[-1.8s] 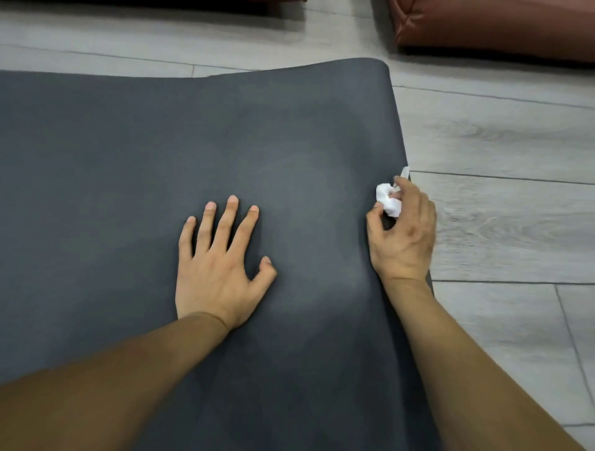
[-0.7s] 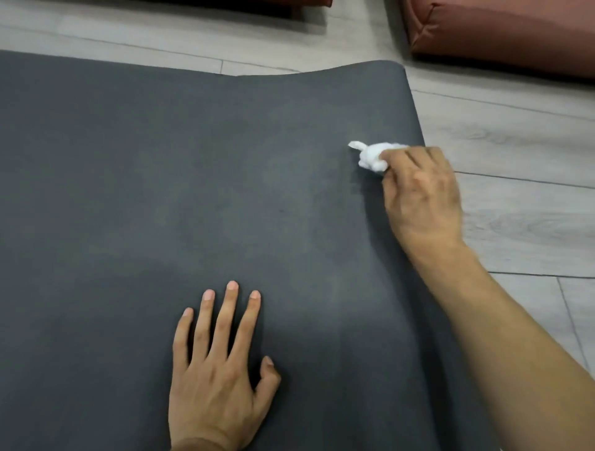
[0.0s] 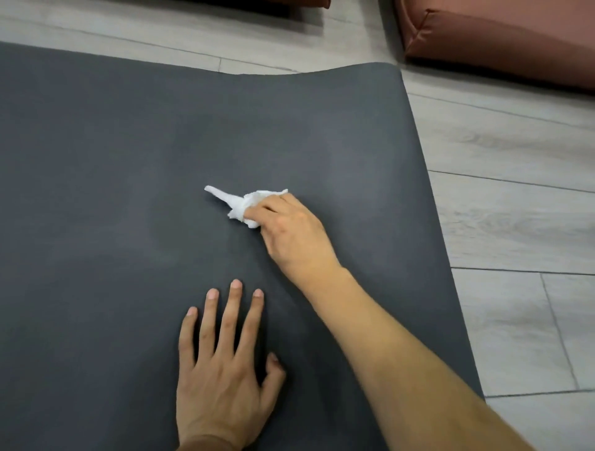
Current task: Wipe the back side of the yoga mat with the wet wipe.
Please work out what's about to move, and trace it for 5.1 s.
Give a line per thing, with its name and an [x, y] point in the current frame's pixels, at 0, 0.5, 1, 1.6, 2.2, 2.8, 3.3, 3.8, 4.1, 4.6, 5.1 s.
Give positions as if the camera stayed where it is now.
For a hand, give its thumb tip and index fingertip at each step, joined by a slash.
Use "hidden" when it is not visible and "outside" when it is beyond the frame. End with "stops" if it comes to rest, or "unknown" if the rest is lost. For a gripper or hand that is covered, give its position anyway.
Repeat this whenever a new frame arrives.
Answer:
crumpled white wet wipe: [249, 204] [390, 192] [244, 218] [379, 202] [345, 212] [379, 179] [375, 195] [324, 201] [326, 214] [260, 241] [247, 250]
right hand: [264, 222]/[244, 219] [389, 208]/[390, 201] [263, 233]/[249, 235] [376, 219]/[375, 204] [371, 220]/[368, 207] [398, 195]/[388, 187] [388, 211]/[384, 205] [331, 221]/[319, 209] [339, 231]/[325, 229] [264, 265]/[253, 265] [254, 272]/[237, 264]

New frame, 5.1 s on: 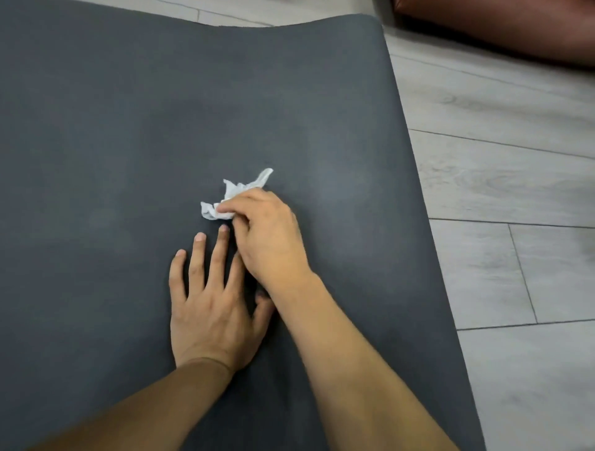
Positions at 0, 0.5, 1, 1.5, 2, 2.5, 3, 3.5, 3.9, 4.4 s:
crumpled white wet wipe: [232, 195] [297, 200] [402, 219] [402, 220] [345, 225] [283, 263] [235, 293] [262, 302] [393, 296] [414, 319]
left hand: [256, 289]/[233, 243] [257, 288]/[236, 239] [255, 289]/[239, 241] [245, 423]/[229, 356] [248, 418]/[231, 352] [249, 421]/[230, 353] [250, 418]/[227, 355] stops
right hand: [240, 216]/[223, 210] [299, 224]/[284, 211] [402, 243]/[392, 226] [401, 239]/[393, 228] [352, 247]/[338, 243] [293, 292]/[277, 283] [238, 332]/[226, 317] [262, 331]/[252, 320] [399, 318]/[386, 312] [426, 349]/[411, 333]

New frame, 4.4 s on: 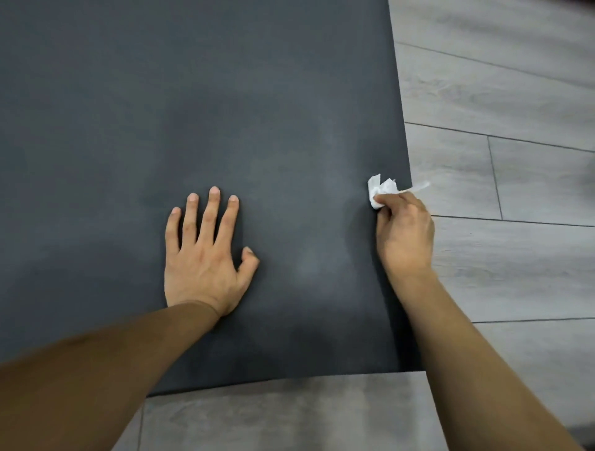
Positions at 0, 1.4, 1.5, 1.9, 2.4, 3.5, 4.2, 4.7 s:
crumpled white wet wipe: [384, 190] [368, 226] [312, 244] [394, 246] [342, 281] [401, 216] [401, 223] [369, 119]
left hand: [244, 247]/[226, 202] [255, 366]/[232, 281] [254, 367]/[231, 281] [255, 368]/[231, 281] [254, 371]/[231, 283] [382, 251]/[380, 205] [370, 219]/[363, 189] [347, 116]/[350, 76]
right hand: [392, 213]/[381, 203] [381, 248]/[359, 216] [318, 267]/[307, 235] [409, 271]/[389, 249] [357, 314]/[339, 291] [412, 233]/[407, 227] [412, 243]/[405, 233] [387, 118]/[381, 112]

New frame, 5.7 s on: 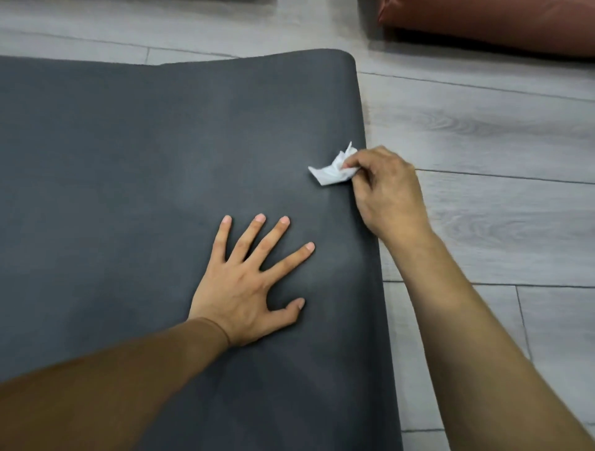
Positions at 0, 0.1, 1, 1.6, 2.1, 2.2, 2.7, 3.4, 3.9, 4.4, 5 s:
crumpled white wet wipe: [337, 169] [339, 214] [295, 232] [292, 224] [186, 74] [118, 69] [180, 77] [27, 110] [83, 119] [202, 146] [177, 146]
left hand: [299, 299]/[307, 242] [299, 299]/[307, 243] [191, 275]/[196, 233] [45, 227]/[38, 178] [52, 228]/[40, 175] [52, 228]/[40, 175] [51, 226]/[39, 173] [55, 228]/[46, 183] [53, 227]/[43, 176] [52, 221]/[45, 173] outside
right hand: [358, 173]/[346, 168] [359, 220]/[348, 214] [305, 256]/[302, 240] [295, 245]/[296, 230] [197, 86]/[194, 78] [135, 87]/[130, 81] [180, 109]/[175, 96] [43, 146]/[36, 136] [89, 153]/[86, 142] [206, 170]/[206, 153] [179, 168]/[174, 154]

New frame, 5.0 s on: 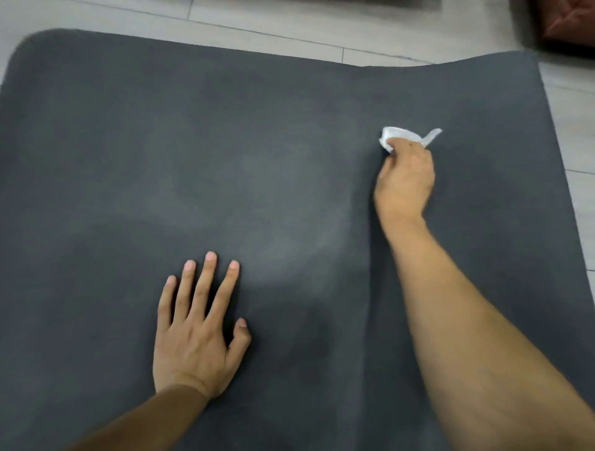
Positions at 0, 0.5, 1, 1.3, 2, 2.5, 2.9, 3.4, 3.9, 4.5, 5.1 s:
crumpled white wet wipe: [401, 138] [418, 155] [419, 172] [265, 187] [306, 203] [254, 223] [390, 216] [432, 231] [431, 253] [437, 277] [433, 300]
right hand: [399, 157]/[391, 145] [427, 178]/[417, 167] [427, 195]/[415, 183] [274, 210]/[263, 201] [323, 223]/[313, 217] [261, 248]/[250, 241] [387, 238]/[373, 224] [438, 258]/[427, 245] [435, 284]/[423, 270] [437, 309]/[427, 291] [435, 334]/[427, 311]

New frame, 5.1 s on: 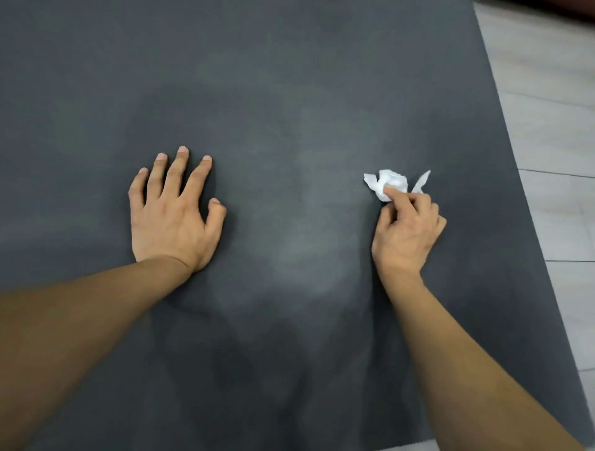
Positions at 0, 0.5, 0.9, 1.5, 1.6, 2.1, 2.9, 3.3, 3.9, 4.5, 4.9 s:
crumpled white wet wipe: [392, 184] [357, 191] [400, 209] [406, 232] [413, 236] [424, 249] [256, 330] [347, 324] [284, 386] [270, 429] [393, 344]
left hand: [211, 198]/[198, 158] [218, 335]/[209, 277] stops
right hand: [396, 213]/[388, 196] [350, 220]/[343, 206] [407, 238]/[392, 221] [410, 265]/[397, 244] [408, 267]/[398, 246] [430, 280]/[418, 257] [260, 368]/[247, 340] [335, 365]/[329, 328] [281, 426]/[272, 391] outside/[260, 432] [395, 373]/[390, 354]

